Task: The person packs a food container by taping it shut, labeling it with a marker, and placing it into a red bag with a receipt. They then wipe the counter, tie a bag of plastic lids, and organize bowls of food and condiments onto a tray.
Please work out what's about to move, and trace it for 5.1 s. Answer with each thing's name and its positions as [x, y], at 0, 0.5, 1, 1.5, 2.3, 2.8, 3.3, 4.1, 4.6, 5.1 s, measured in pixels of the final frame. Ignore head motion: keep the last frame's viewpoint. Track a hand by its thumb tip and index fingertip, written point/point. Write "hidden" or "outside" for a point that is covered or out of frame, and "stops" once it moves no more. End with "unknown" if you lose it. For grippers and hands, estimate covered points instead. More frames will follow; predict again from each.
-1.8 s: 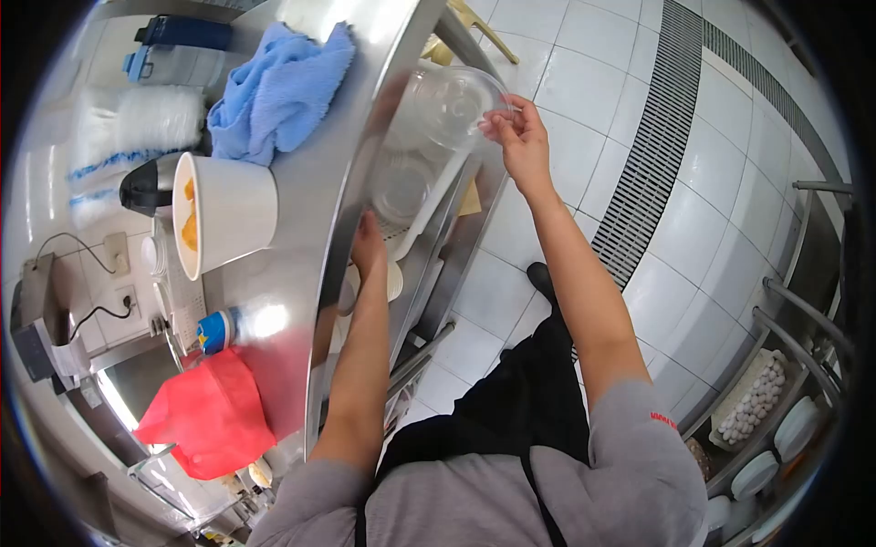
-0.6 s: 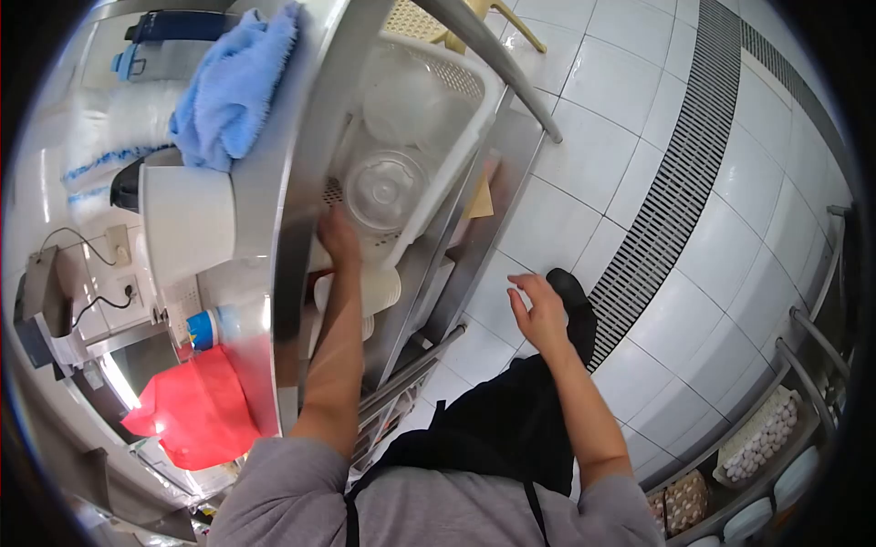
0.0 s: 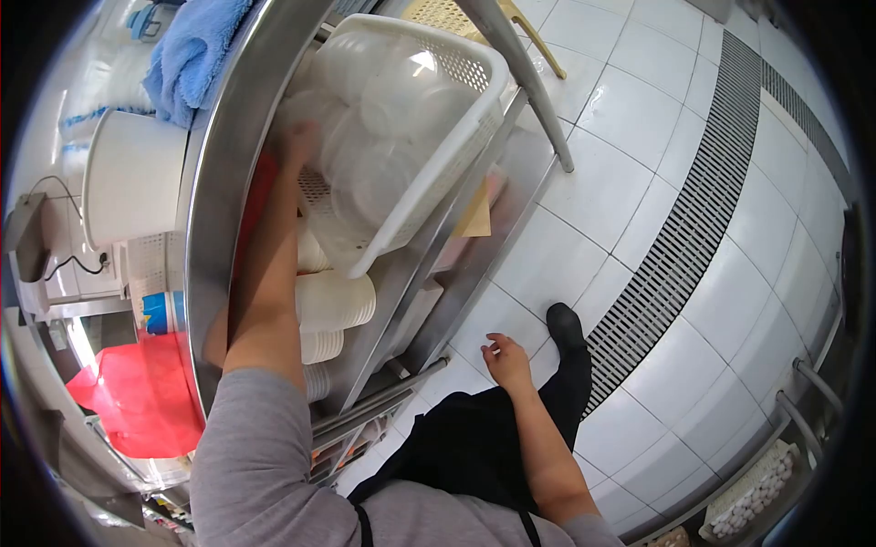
white paper food tub: [134, 179] [134, 179] [134, 179] [134, 179] [148, 181] [123, 283] stops
clear round plastic lid: [312, 126] [363, 184] [373, 298] [96, 191] [131, 170] [106, 287] stops
white perforated plastic basket: [394, 137] [394, 137] [500, 105] [533, 121] stops
blue cloth: [192, 55] [192, 55] [192, 55] [192, 55] [192, 55] [191, 88] [64, 233] hidden [660, 471] hidden
left hand: [312, 122]/[308, 125] [326, 180]/[320, 172] [319, 378]/[303, 387] [59, 255]/[66, 225] [104, 183]/[120, 165] [138, 405]/[98, 339] unknown
right hand: [485, 348]/[491, 336] [455, 315]/[459, 301] [405, 126]/[446, 103] [84, 121]/[94, 104] [108, 131]/[143, 111] [164, 130]/[177, 94] unknown

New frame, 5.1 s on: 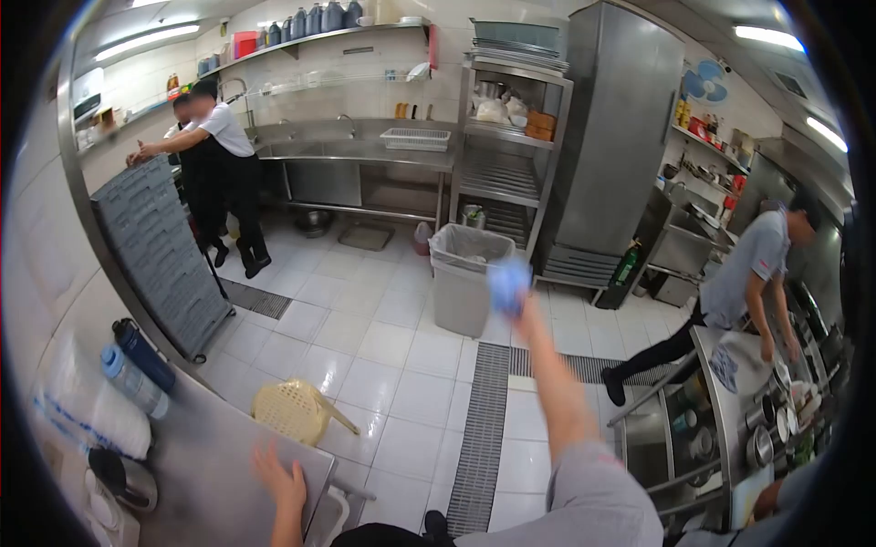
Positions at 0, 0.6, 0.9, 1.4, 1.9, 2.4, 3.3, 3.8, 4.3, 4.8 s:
blue cloth: [508, 286] [472, 128] stops
left hand: [295, 468]/[269, 444] [288, 467]/[269, 450] [297, 513]/[285, 501] unknown
right hand: [521, 288]/[512, 291] [399, 357]/[400, 361] [324, 415]/[332, 423] outside/[187, 546] unknown

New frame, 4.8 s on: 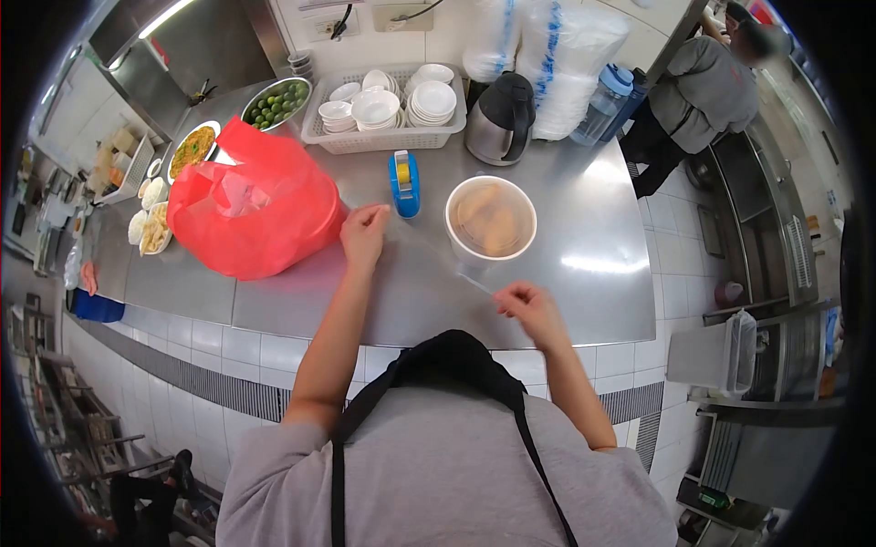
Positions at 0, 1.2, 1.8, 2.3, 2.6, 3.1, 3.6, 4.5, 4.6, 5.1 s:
white paper food tub: [490, 222] [490, 222] [490, 222] [490, 222] [490, 222] [490, 222] [490, 222] [411, 255] stops
clear round plastic lid: [491, 217] [491, 217] [491, 217] [491, 217] [491, 217] [491, 217] [491, 217] [409, 253] stops
strip of clear tape: [441, 254] [385, 256] [382, 256] stops
black marker pen: hidden hidden hidden outside [358, 324] [404, 273] [377, 224] [375, 237] stops
black marker cap: hidden hidden hidden outside [331, 336] [370, 305] [325, 270] [336, 270] stops
left hand: [384, 211]/[384, 209] [330, 287]/[318, 283] [302, 332]/[295, 324] [255, 289]/[240, 269] [339, 317]/[348, 298] [356, 315]/[358, 317] [333, 258]/[340, 268] [345, 255]/[351, 268] stops
right hand: [505, 290]/[502, 295] [426, 234]/[434, 233] outside outside [364, 288]/[369, 289] [393, 264]/[395, 266] [346, 222]/[359, 236] [345, 239]/[360, 249] stops

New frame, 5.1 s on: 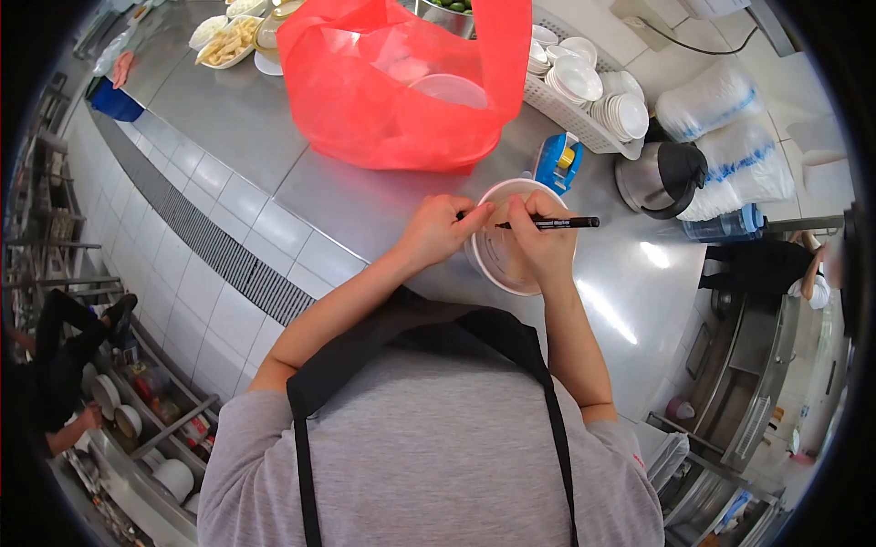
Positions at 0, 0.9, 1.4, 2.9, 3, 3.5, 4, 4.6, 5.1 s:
black marker pen: [549, 223] [563, 224] hidden [562, 222] [562, 223] [564, 225] [565, 225] [575, 227] [577, 227]

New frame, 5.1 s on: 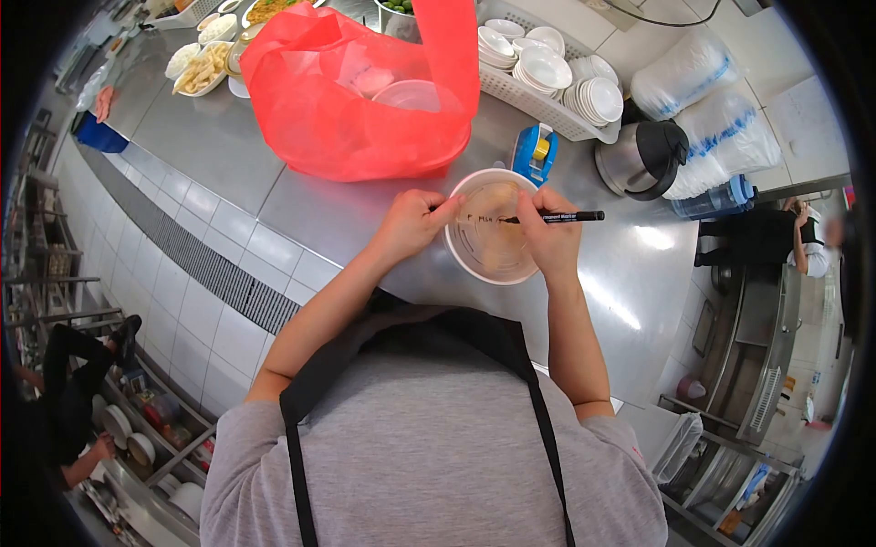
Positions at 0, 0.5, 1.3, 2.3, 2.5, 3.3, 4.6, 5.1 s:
white paper food tub: [495, 227] [495, 227] [495, 227] [493, 231] [493, 231] [493, 231] [559, 258] [395, 161]
clear round plastic lid: [497, 227] [497, 227] [497, 226] [495, 230] [495, 230] [495, 230] [564, 254] [407, 150]
strip of clear tape: [495, 222] [496, 221] [496, 221] [493, 225] [493, 225] [493, 225] [567, 256] [405, 147]
black marker pen: [553, 217] [563, 219] [560, 219] [575, 224] [530, 244] hidden hidden hidden
black marker cap: [433, 208] [432, 208] [432, 208] [409, 209] [410, 220] hidden hidden hidden
red bag: [361, 96] [361, 96] [361, 96] [361, 96] [361, 96] [361, 96] [355, 120] [317, 168]
right hand: [521, 195]/[532, 218] [530, 196]/[541, 221] [533, 196]/[544, 221] [548, 194]/[548, 208] [525, 212]/[496, 222] unknown

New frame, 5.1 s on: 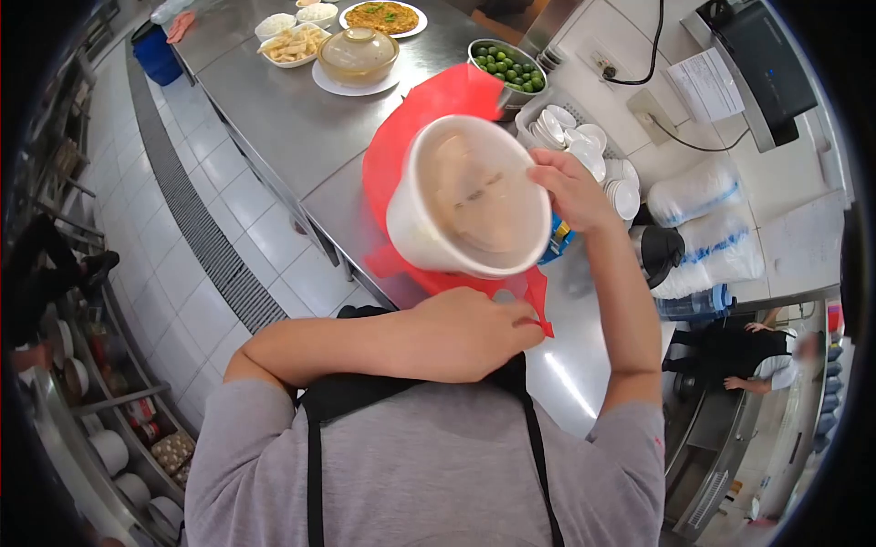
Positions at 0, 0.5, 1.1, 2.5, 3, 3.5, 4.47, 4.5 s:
white paper food tub: [468, 198] [490, 234] [568, 288] stops
clear round plastic lid: [480, 193] [491, 231] [578, 290] stops
strip of clear tape: [480, 190] [515, 240] [556, 306] [556, 306] [556, 306] [556, 306] hidden hidden
red bag: [418, 178] [476, 193] [475, 231] [541, 281] [539, 282] [527, 274] [502, 252] [502, 252]
white paper receipt: [705, 86] [705, 86] [705, 86] [707, 87] [705, 96] [712, 240] [562, 320] [564, 320]
left hand: [506, 359]/[526, 336] [544, 291]/[549, 270] [497, 116]/[494, 124] [436, 261]/[480, 209] [432, 259]/[471, 230] [421, 222]/[484, 191] [396, 172]/[464, 152] [392, 174]/[461, 153]
right hand: [536, 171]/[522, 175] [533, 221]/[533, 218] [555, 365]/[547, 319] [736, 94]/[715, 95] [738, 90]/[719, 91] [738, 216]/[741, 182] [548, 348]/[564, 314] [549, 352]/[562, 322]

